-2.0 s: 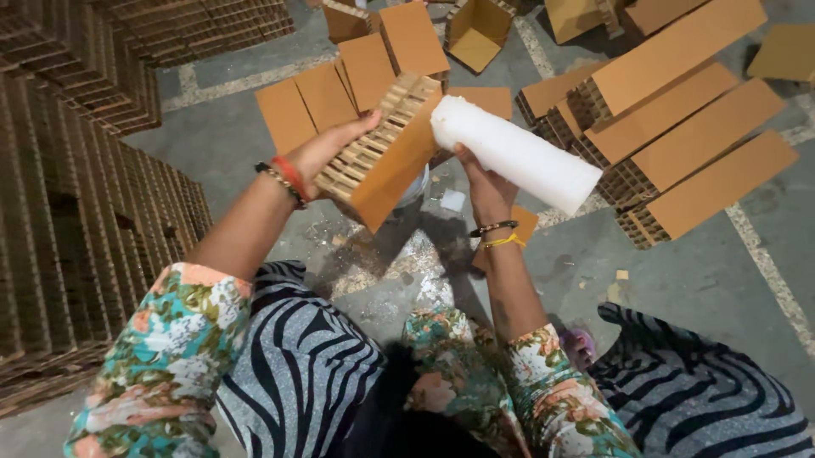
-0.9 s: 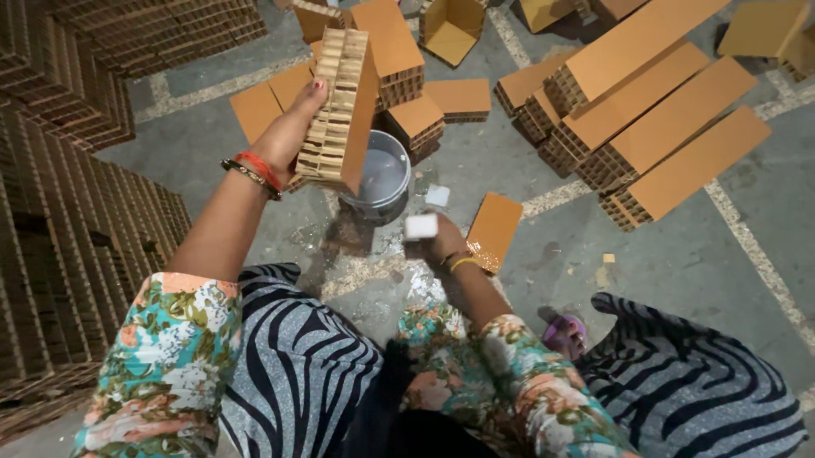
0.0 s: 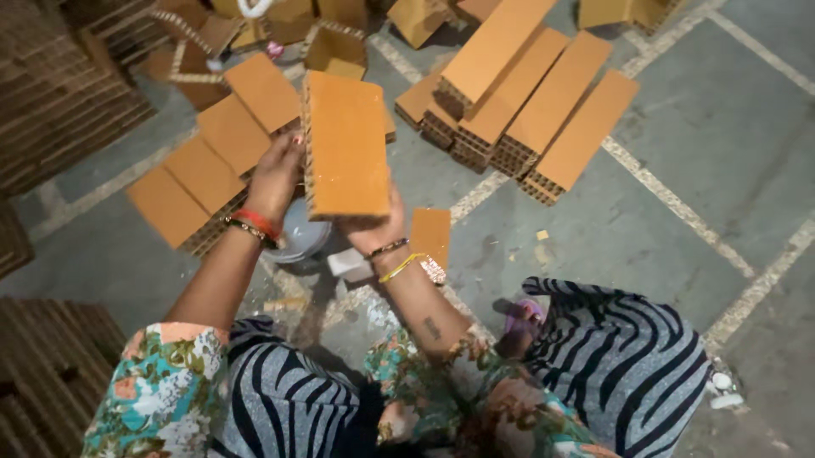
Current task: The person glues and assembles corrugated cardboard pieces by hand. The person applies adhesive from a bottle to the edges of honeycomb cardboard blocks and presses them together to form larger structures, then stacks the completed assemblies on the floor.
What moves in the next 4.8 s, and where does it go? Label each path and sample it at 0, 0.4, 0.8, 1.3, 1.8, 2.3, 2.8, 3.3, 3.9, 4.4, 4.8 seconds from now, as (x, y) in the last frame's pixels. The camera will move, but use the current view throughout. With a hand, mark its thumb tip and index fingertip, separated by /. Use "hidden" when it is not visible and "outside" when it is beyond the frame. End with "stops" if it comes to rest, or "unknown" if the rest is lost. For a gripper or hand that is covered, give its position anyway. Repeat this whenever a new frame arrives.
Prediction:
short honeycomb cardboard block: (346, 144) (477, 115) (566, 123) (547, 115) (435, 105) (344, 141) (347, 145) (348, 145) (351, 145) (307, 125) (308, 129)
long honeycomb cardboard block: (494, 48) (494, 48) outside (484, 23) (279, 68) (218, 126) (233, 127) (246, 125) (244, 129) (207, 125) (213, 129)
left hand: (300, 143)/(310, 132) (365, 116)/(365, 98) (478, 92)/(469, 34) (451, 101)/(437, 80) (292, 204)/(321, 168) (305, 223)/(208, 145) (317, 212)/(224, 145) (319, 204)/(235, 146) (319, 198)/(231, 143) (300, 192)/(267, 137) (303, 198)/(275, 144)
right hand: (385, 168)/(350, 157) (500, 150)/(467, 113) (579, 142)/(568, 110) (564, 136)/(544, 98) (440, 138)/(395, 101) (370, 195)/(359, 133) (365, 190)/(351, 134) (363, 189)/(347, 133) (365, 188)/(350, 134) (377, 196)/(347, 122) (323, 238)/(337, 147)

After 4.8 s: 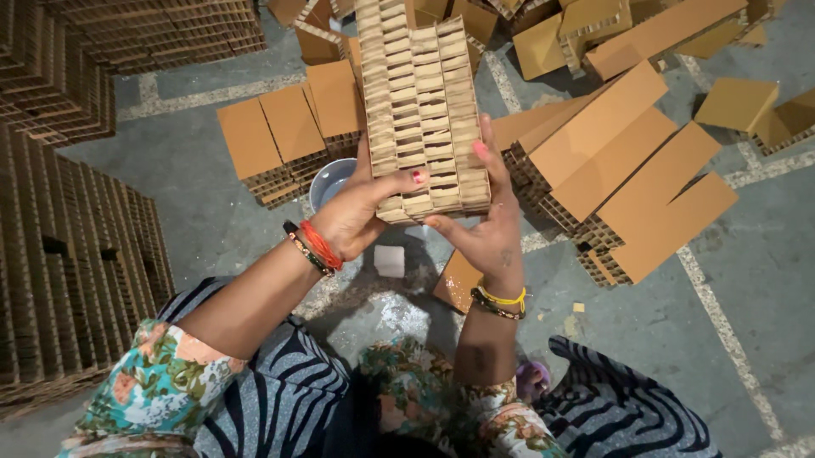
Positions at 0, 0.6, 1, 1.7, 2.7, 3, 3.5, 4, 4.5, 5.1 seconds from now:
short honeycomb cardboard block: (450, 118) (458, 116) (463, 128) (457, 123) (376, 53) (373, 48) (377, 42) (240, 55) (226, 46) (210, 34)
long honeycomb cardboard block: (391, 87) (391, 89) (405, 100) (493, 188) (454, 170) (451, 166) (438, 141) (347, 107) (357, 97) (311, 104)
short honeycomb cardboard block: (458, 277) (458, 277) (458, 277) (458, 277) (458, 277) (458, 277) (458, 277) (458, 277) (467, 241) (570, 130)
left hand: (420, 179)/(401, 121) (430, 183)/(397, 120) (374, 149)/(431, 160) (381, 175)/(452, 201) (433, 155)/(425, 117) (422, 147)/(413, 107) (440, 162)/(429, 119) (369, 121)/(361, 93) (341, 104)/(339, 69) (331, 118)/(333, 91)
right hand: (422, 222)/(476, 144) (431, 224)/(481, 143) (560, 167)/(553, 123) (579, 188)/(554, 145) (497, 207)/(482, 157) (511, 218)/(496, 155) (614, 200)/(603, 149) (515, 228)/(517, 223) (457, 272)/(480, 255) (550, 193)/(581, 179)

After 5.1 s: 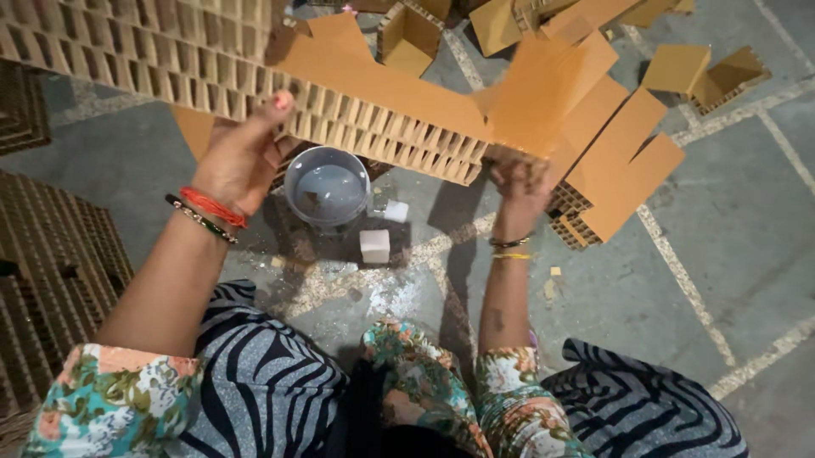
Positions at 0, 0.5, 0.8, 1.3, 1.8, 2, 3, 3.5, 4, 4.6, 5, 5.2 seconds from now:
short honeycomb cardboard block: (134, 19) outside outside outside (223, 16) (219, 17) (234, 3) (260, 10) (261, 11) (269, 10) (274, 13) (237, 8)
long honeycomb cardboard block: (261, 92) (251, 108) (219, 99) (226, 104) (268, 114) (263, 115) (269, 100) (277, 103) (275, 100) (278, 104) (282, 105) (272, 104)
short honeycomb cardboard block: (532, 99) (428, 45) (414, 13) (383, 69) (434, 123) (433, 124) (412, 112) (427, 116) (427, 112) (428, 117) (429, 119) (420, 103)
left hand: (284, 104)/(283, 77) (280, 119)/(289, 100) (246, 107)/(233, 55) (350, 134)/(351, 109) (385, 173)/(375, 129) (387, 170)/(379, 132) (345, 132)/(355, 111) (370, 141)/(365, 108) (368, 140)/(361, 109) (368, 142)/(351, 100) (372, 144)/(354, 100) (360, 135)/(347, 101)
right hand: (519, 167)/(547, 150) (551, 113)/(541, 92) (560, 189)/(585, 30) (514, 198)/(538, 79) (488, 200)/(495, 113) (489, 199)/(495, 115) (480, 238)/(524, 146) (505, 201)/(524, 149) (506, 201)/(525, 151) (503, 206)/(526, 155) (505, 209)/(526, 146) (531, 211)/(553, 100)

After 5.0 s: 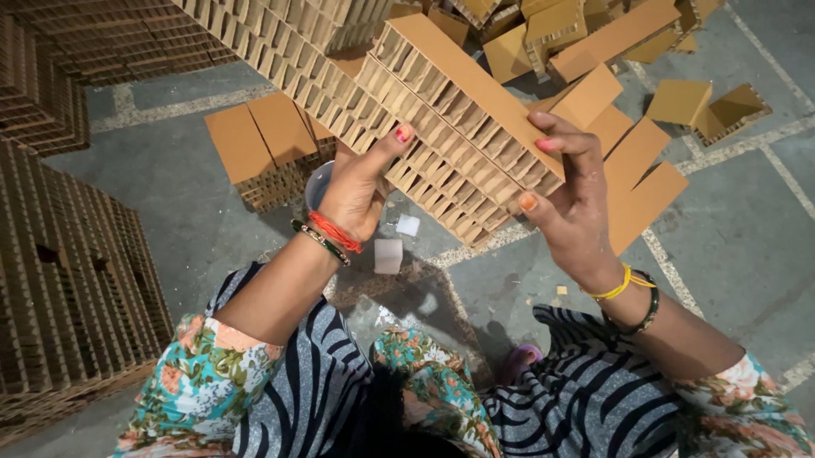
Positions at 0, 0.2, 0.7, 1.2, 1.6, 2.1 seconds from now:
short honeycomb cardboard block: (331, 18) (296, 14) outside outside (355, 74) (257, 117)
long honeycomb cardboard block: (329, 98) (316, 100) (295, 106) (436, 85) (453, 137) (383, 132)
short honeycomb cardboard block: (463, 108) (455, 95) (448, 48) (559, 31) (540, 40) outside
left hand: (404, 138)/(388, 103) (394, 131)/(381, 103) (377, 108)/(358, 79) (217, 165)/(202, 47) (309, 214)/(221, 110) (276, 264)/(126, 194)
right hand: (523, 199)/(545, 145) (548, 201)/(570, 107) (498, 165)/(476, 105) (574, 109)/(535, 82) (575, 108)/(544, 79) (496, 115)/(462, 122)

